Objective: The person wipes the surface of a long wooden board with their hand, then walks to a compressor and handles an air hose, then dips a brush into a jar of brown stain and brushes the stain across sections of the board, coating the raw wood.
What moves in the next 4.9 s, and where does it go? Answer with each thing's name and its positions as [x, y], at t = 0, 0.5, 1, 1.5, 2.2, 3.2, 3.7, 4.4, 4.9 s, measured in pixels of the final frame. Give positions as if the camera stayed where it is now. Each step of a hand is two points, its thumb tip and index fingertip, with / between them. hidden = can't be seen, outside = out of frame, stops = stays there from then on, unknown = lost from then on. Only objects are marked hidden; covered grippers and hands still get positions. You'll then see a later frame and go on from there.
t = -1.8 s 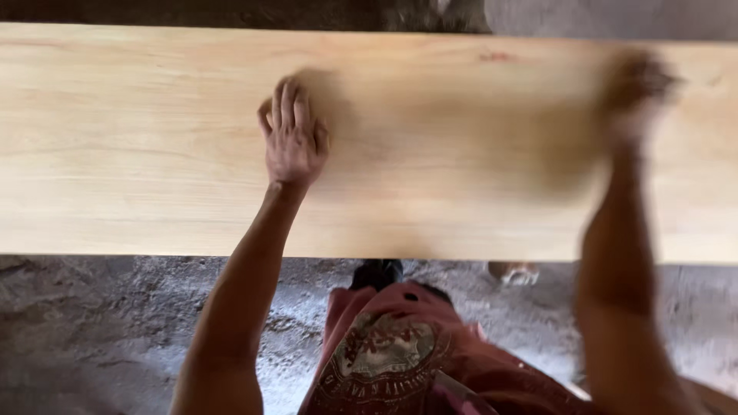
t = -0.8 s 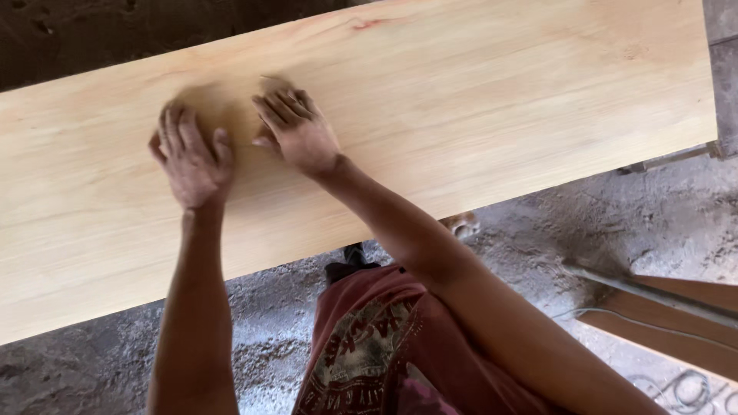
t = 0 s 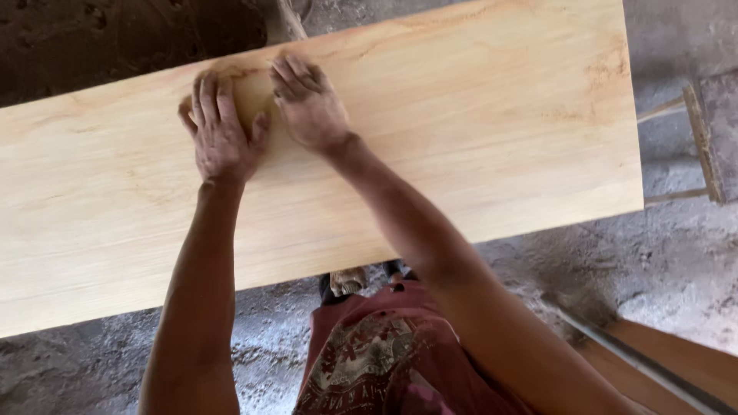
folded piece of sandpaper: [288, 58] hidden hidden hidden hidden [614, 123] [579, 130] [624, 124] [595, 125]
left hand: [269, 106]/[225, 68] [271, 103]/[225, 68] [276, 110]/[230, 73] [280, 108]/[236, 70] [273, 100]/[232, 63] [264, 97]/[224, 58] stops
right hand: [294, 76]/[282, 43] [343, 54]/[340, 16] [475, 3]/outside [481, 29]/outside [435, 136]/[436, 105] [573, 108]/[594, 74] [549, 116]/[571, 82] [587, 109]/[613, 75] [578, 119]/[608, 87]

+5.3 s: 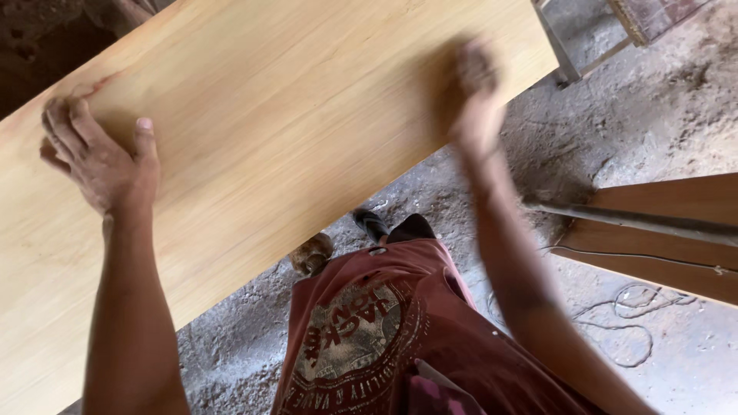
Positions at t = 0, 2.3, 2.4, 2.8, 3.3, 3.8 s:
right hand: [459, 79]/[466, 39] [474, 128]/[474, 97] [422, 153]/[418, 125] [480, 103]/[487, 76] [450, 70]/[466, 39] [416, 19]/outside

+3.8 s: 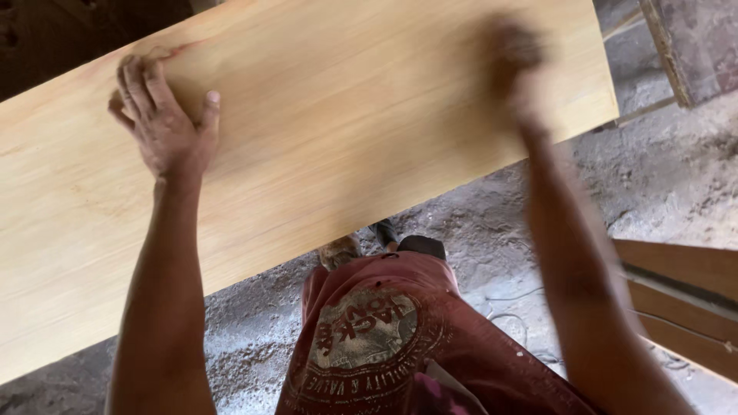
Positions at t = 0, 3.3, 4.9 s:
left hand: [220, 89]/[153, 47] [226, 93]/[166, 60] [208, 85]/[163, 55]
right hand: [486, 45]/[504, 18] outside [545, 109]/[559, 84]

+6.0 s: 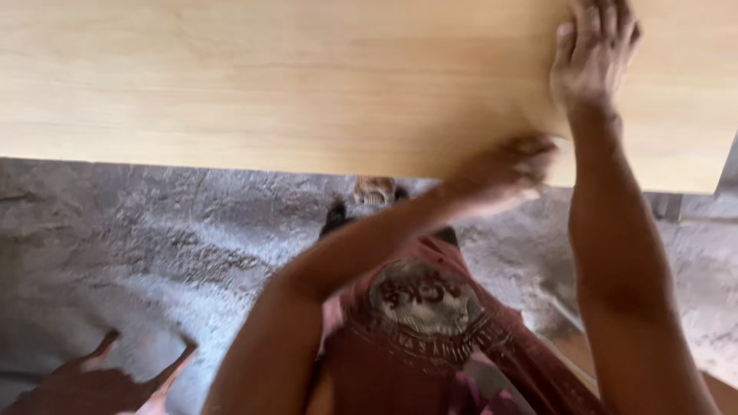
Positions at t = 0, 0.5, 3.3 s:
folded piece of sandpaper: [544, 145] hidden outside
left hand: [505, 185]/[519, 145] [436, 83]/[436, 50] outside
right hand: [560, 21]/outside [564, 37]/outside [550, 34]/[581, 7]

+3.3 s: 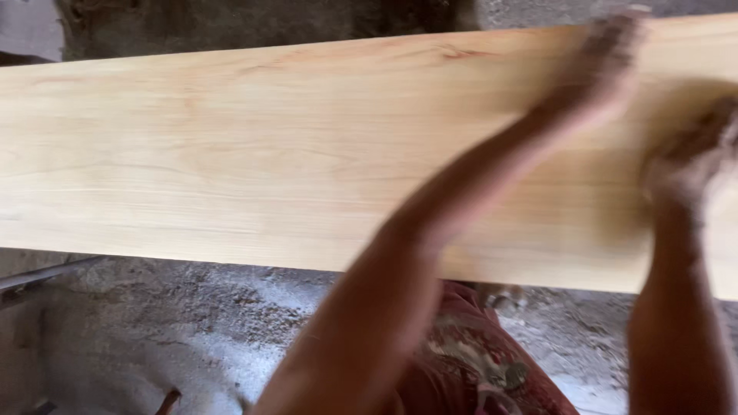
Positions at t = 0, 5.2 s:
right hand: [679, 126]/[712, 98] [41, 97]/[49, 74]

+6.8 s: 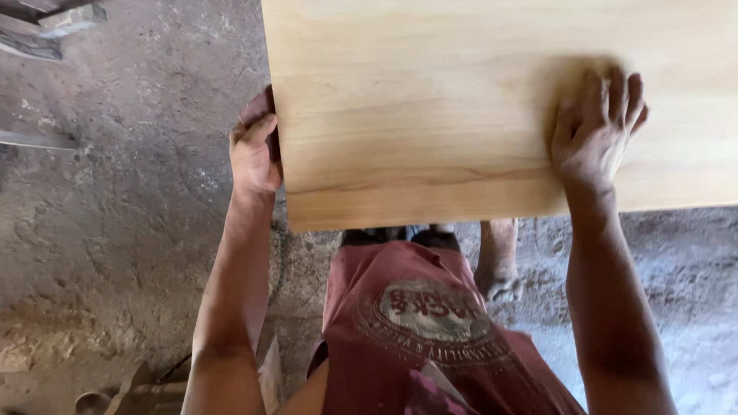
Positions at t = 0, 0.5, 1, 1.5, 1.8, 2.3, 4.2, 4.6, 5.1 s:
folded piece of sandpaper: [261, 111] [240, 113] [135, 125] outside outside outside hidden hidden hidden
left hand: [276, 119]/[280, 90] [242, 126]/[232, 124] [131, 132]/[121, 143] outside outside outside outside outside outside
right hand: [572, 109]/[592, 81] [503, 118]/[507, 90] [393, 66]/[400, 46] [181, 18]/outside outside outside outside outside outside

